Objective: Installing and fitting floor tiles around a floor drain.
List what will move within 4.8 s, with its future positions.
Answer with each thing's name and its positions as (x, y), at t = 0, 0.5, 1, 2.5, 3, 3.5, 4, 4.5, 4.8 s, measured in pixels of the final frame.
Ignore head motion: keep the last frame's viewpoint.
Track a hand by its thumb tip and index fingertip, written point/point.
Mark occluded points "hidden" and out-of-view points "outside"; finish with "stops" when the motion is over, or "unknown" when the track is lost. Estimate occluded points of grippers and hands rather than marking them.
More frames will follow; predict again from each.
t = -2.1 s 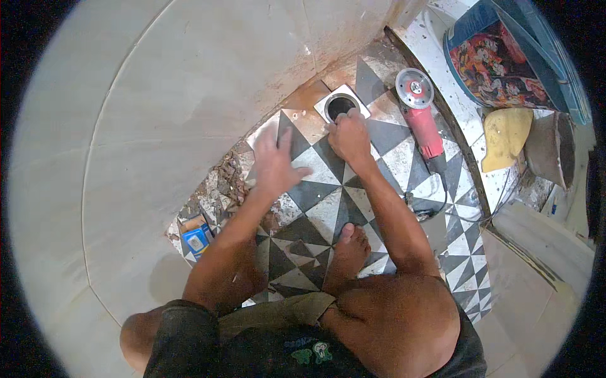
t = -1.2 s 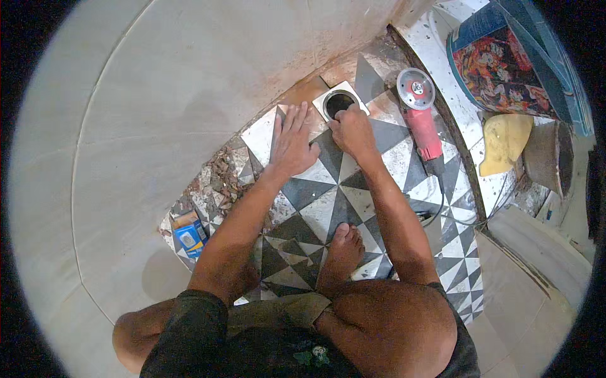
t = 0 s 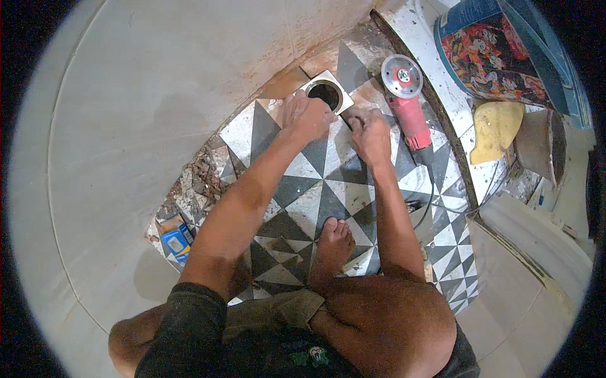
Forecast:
square metal drain frame: (326, 94) (322, 95) (327, 94) (320, 95) (318, 97) (320, 97) (355, 133) (365, 193) (374, 196)
left hand: (336, 119)/(327, 116) (334, 117)/(326, 116) (335, 120)/(320, 113) (322, 124)/(324, 109) (296, 159)/(258, 132) (305, 159)/(267, 129) (306, 158)/(267, 127) (292, 157)/(265, 129) (279, 235)/(282, 210)
right hand: (354, 119)/(352, 112) (343, 107)/(350, 97) (347, 101)/(355, 98) (338, 101)/(342, 101) (338, 100)/(340, 101) (339, 103)/(342, 100) (366, 151)/(365, 146) (394, 189)/(400, 182) (405, 152)/(428, 132)

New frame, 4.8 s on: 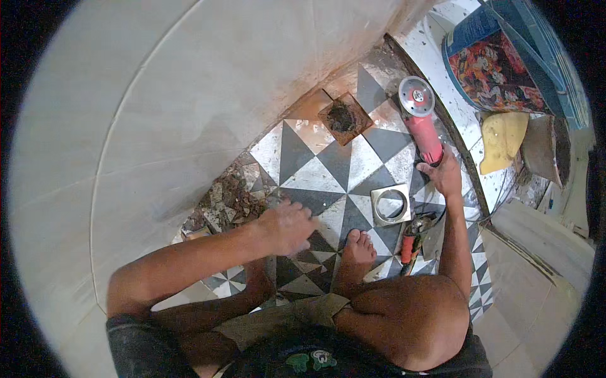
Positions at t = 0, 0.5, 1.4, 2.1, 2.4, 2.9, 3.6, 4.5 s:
red angle grinder: (423, 132) (421, 131) (432, 144) (422, 156) (415, 145) (397, 136) (427, 150) (423, 163)
notched triangle-patterned floor tile: (313, 163) (313, 163) (313, 163) (313, 163) (313, 163) (313, 163) (327, 168) (352, 189)
left hand: (304, 246)/(307, 222) (324, 127)/(313, 106) (376, 159)/(366, 139) (382, 187)/(398, 183) (390, 209)/(394, 209) (386, 202)/(391, 204) (328, 113)/(313, 100) (375, 104)/(359, 97)
right hand: (418, 165)/(438, 145) (419, 161)/(437, 142) (418, 189)/(414, 156) (397, 166)/(412, 141) (394, 149)/(402, 140) (380, 140)/(384, 137) (407, 160)/(417, 153) (417, 188)/(436, 167)

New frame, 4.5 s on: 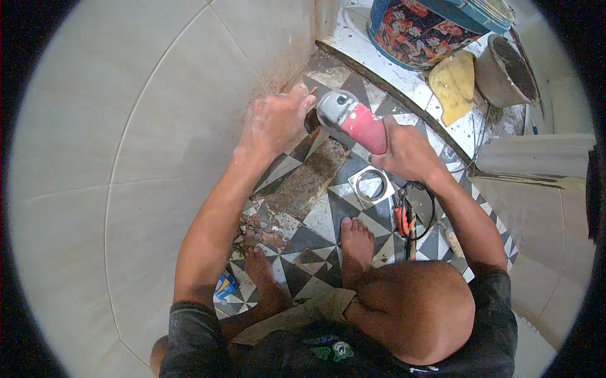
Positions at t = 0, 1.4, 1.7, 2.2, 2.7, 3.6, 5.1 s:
red angle grinder: (363, 127) (344, 134) (347, 133) (347, 126) (338, 117) (333, 132) (364, 146)
notched triangle-patterned floor tile: (284, 151) (288, 150) (287, 150) (277, 148) (275, 152) (277, 151) (269, 148)
left hand: (311, 98)/(298, 98) (304, 99)/(290, 101) (300, 99)/(288, 101) (256, 104)/(255, 104) (246, 106)/(245, 105) (245, 109)/(244, 108) (262, 105)/(262, 95)
right hand: (380, 156)/(391, 133) (368, 160)/(376, 137) (369, 161)/(379, 137) (365, 160)/(374, 136) (352, 156)/(357, 143) (339, 165)/(341, 159) (372, 182)/(368, 160)

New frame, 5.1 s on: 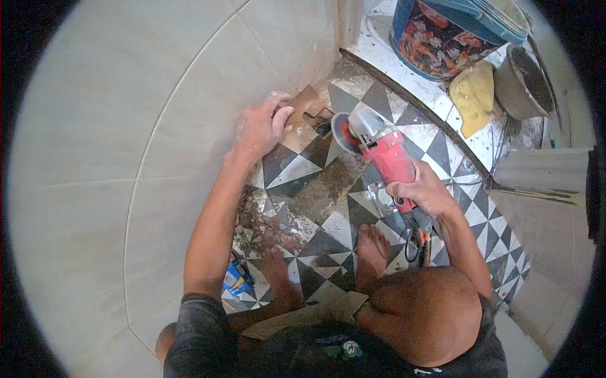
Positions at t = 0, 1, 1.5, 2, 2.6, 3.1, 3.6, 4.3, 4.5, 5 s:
red angle grinder: (386, 154) (407, 165) (400, 167) (401, 159) (366, 152) (343, 166) (316, 169) stops
notched triangle-patterned floor tile: (295, 151) (312, 180) stops
left hand: (290, 109)/(290, 99) (288, 140)/(291, 129) (294, 142)/(289, 135) (345, 203)/(330, 172) (379, 170)/(378, 178) (352, 168)/(354, 180) (323, 172)/(328, 178) (320, 173)/(324, 180) (319, 174)/(324, 180) (327, 174)/(328, 177)
right hand: (393, 190)/(390, 168) (404, 194)/(404, 174) (397, 195)/(397, 174) (396, 189)/(398, 170) (371, 177)/(381, 158) (356, 201)/(358, 179) (337, 200)/(343, 179) stops

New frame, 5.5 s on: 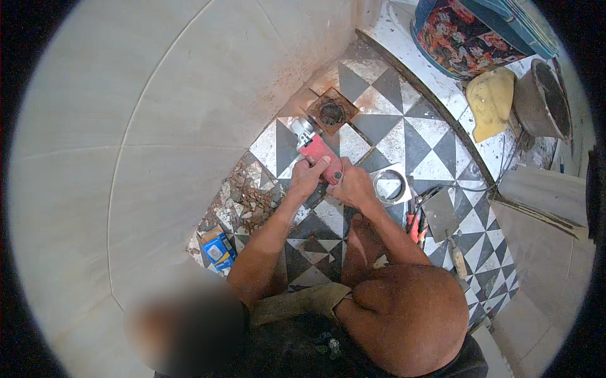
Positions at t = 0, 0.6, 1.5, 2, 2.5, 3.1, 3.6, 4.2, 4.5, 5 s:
red angle grinder: (319, 154) (325, 159) (329, 159) (327, 156) (327, 155) (329, 161) (324, 157) (325, 159) stops
left hand: (327, 157)/(328, 161) (333, 162)/(332, 164) (339, 165)/(335, 169) (337, 161)/(333, 167) (336, 161)/(333, 168) (339, 172)/(333, 171) (330, 167)/(330, 167) stops

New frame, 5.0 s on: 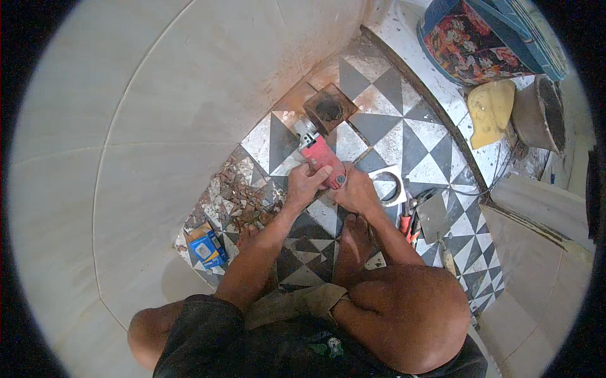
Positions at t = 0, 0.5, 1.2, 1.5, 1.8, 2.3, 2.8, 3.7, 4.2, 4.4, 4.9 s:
red angle grinder: (322, 158) (323, 159) (321, 155) (322, 154) (320, 153) (321, 154) (319, 153) (323, 158) (379, 148) (393, 154) (404, 157)
left hand: (327, 167)/(326, 168) (329, 170)/(327, 170) (327, 165)/(326, 167) (327, 164)/(327, 166) (327, 162)/(325, 167) (326, 161)/(325, 165) (325, 160)/(324, 166) (329, 168)/(326, 174) (311, 110)/(302, 100) (307, 101)/(298, 92) (304, 97)/(299, 90)
right hand: (332, 191)/(342, 171) (334, 193)/(344, 172) (331, 187)/(342, 167) (332, 187)/(343, 166) (330, 186)/(342, 164) (331, 184)/(342, 164) (330, 183)/(342, 163) (333, 189)/(344, 172) (375, 187)/(380, 171) (386, 191)/(391, 174) (393, 196)/(398, 176)

